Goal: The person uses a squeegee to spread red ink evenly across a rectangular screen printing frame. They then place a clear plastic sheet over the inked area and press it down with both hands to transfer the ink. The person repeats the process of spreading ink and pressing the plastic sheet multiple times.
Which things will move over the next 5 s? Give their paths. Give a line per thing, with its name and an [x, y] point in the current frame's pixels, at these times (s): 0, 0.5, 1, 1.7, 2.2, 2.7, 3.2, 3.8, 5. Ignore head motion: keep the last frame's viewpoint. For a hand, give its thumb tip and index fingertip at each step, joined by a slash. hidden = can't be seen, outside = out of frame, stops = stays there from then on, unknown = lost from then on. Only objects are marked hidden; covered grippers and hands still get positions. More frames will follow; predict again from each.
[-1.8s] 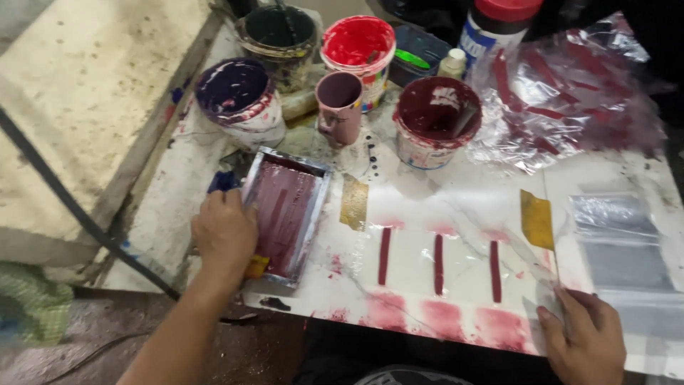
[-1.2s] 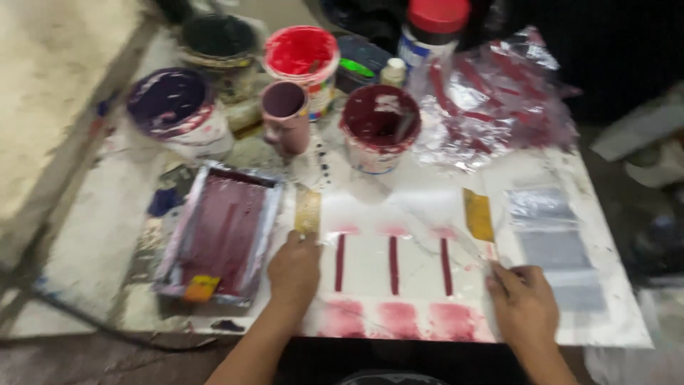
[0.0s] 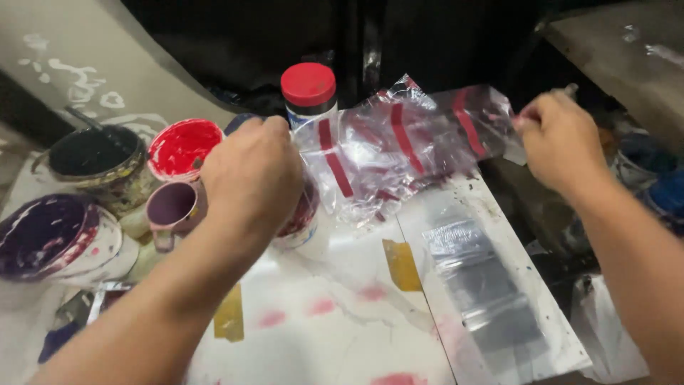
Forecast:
plastic sheet with three red stripes: [404, 139] [375, 133] [368, 135] [367, 142] [374, 137] [369, 142] stops
blank clear plastic sheet: [486, 297] [486, 297] [486, 297] [486, 297] [486, 297] [477, 280] [479, 283] [482, 293] [481, 298]
left hand: [276, 146]/[279, 155] [293, 140]/[301, 142] [305, 138]/[314, 146] [348, 154]/[346, 157] [347, 144]/[348, 149] [453, 269]/[446, 262] [458, 270]/[449, 267] [478, 294]/[475, 295] [454, 232]/[443, 229]
right hand: [521, 116]/[523, 124] [449, 88]/[451, 90] [433, 88]/[422, 82] [399, 121]/[399, 133] [417, 119]/[406, 111] [486, 296]/[487, 283] [492, 307]/[488, 295] [540, 324]/[545, 298] [523, 367]/[532, 321]

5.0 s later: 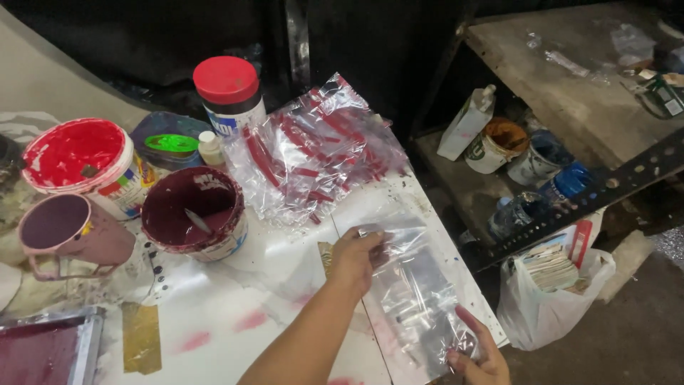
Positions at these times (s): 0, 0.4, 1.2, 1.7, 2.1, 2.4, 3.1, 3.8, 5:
blank clear plastic sheet: [415, 294] [414, 293] [423, 294] [428, 274] [422, 300] [422, 302] [429, 282] [321, 342] [275, 369]
left hand: [384, 233]/[374, 230] [380, 231]/[349, 227] [396, 286]/[385, 264] [398, 266]/[398, 261] [402, 237]/[403, 233] [405, 235]/[395, 230] [357, 230]/[357, 221] [216, 341]/[218, 328] outside/[174, 373]
right hand: [452, 358]/[459, 312] [455, 359]/[461, 317] [469, 338]/[479, 302] [476, 303]/[495, 264] [455, 362]/[457, 315] [458, 382]/[448, 358] [515, 334]/[521, 297] [428, 309]/[421, 292] [365, 336]/[358, 324]

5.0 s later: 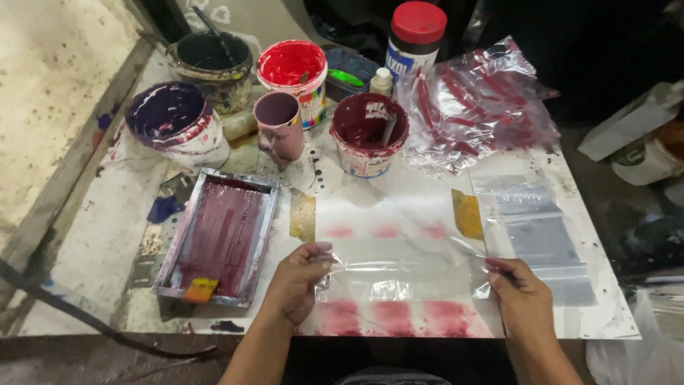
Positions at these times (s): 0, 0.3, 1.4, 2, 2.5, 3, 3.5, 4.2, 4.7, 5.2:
blank clear plastic sheet: [406, 273] [408, 276] [400, 270] [406, 270] [405, 271] [454, 257] [547, 230] [576, 221] [569, 219] [564, 255]
left hand: [333, 267]/[328, 247] [328, 262]/[322, 241] [317, 250]/[311, 245] [324, 258]/[313, 256] [317, 247]/[309, 261] [368, 214]/[368, 222] [504, 147]/[501, 153] [588, 141]/[578, 145] [607, 274]/[611, 270] [596, 278]/[623, 281]
right hand: [491, 275]/[487, 263] [507, 279]/[500, 267] [492, 276]/[485, 264] [495, 280]/[496, 266] [499, 273]/[505, 251] [560, 270]/[561, 255] [595, 304]/[601, 292] [590, 280]/[614, 260] [561, 219]/[557, 200] [534, 222]/[535, 202]

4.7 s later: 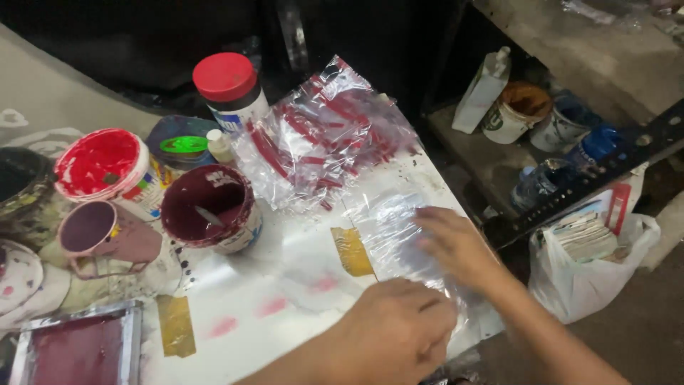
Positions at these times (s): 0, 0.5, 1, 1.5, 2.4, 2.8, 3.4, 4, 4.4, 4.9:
blank clear plastic sheet: [411, 257] [414, 301] [301, 358] [282, 352] [285, 353] [283, 357] [278, 357] [286, 352] [285, 353] [280, 352]
left hand: [436, 334]/[433, 335] outside [237, 302]/[226, 307] outside [188, 384]/[195, 363] [193, 384]/[195, 362] outside/[160, 369] outside/[210, 373] outside/[200, 374] outside/[204, 373]
right hand: [420, 242]/[413, 221] [406, 245]/[402, 222] [370, 379]/[370, 371] [387, 304]/[385, 307] [369, 302]/[375, 297] [362, 303]/[368, 300] [372, 302]/[379, 287] [360, 353]/[354, 324] stops

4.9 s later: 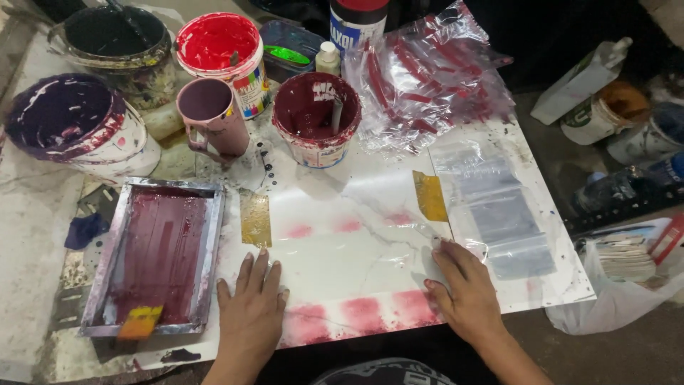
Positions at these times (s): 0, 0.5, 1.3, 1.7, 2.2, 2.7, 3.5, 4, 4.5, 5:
left hand: [281, 295]/[277, 266] [309, 284]/[296, 252] [292, 289]/[278, 255] stops
right hand: [430, 282]/[437, 254] [405, 279]/[414, 236] [406, 280]/[416, 235] [410, 273]/[422, 234] [411, 267]/[426, 230] [436, 301]/[436, 268] [436, 305]/[436, 276] [426, 292]/[426, 255] [408, 279]/[418, 238] [412, 272]/[424, 235]

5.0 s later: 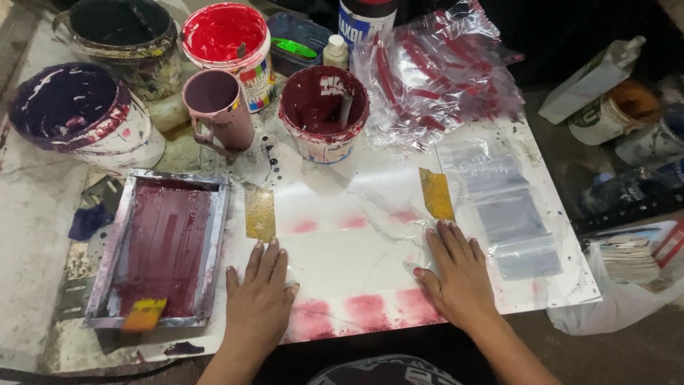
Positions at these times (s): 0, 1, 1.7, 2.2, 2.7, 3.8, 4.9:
left hand: [293, 285]/[283, 251] [294, 286]/[280, 253] [287, 286]/[273, 256] [281, 287]/[273, 257] [281, 287]/[273, 257] [261, 304]/[267, 275] [242, 304]/[248, 290]
right hand: [418, 269]/[431, 232] [421, 267]/[436, 232] [423, 267]/[436, 233] [422, 267]/[436, 232] [421, 266]/[436, 231] [439, 272]/[451, 241] [441, 270]/[450, 241]

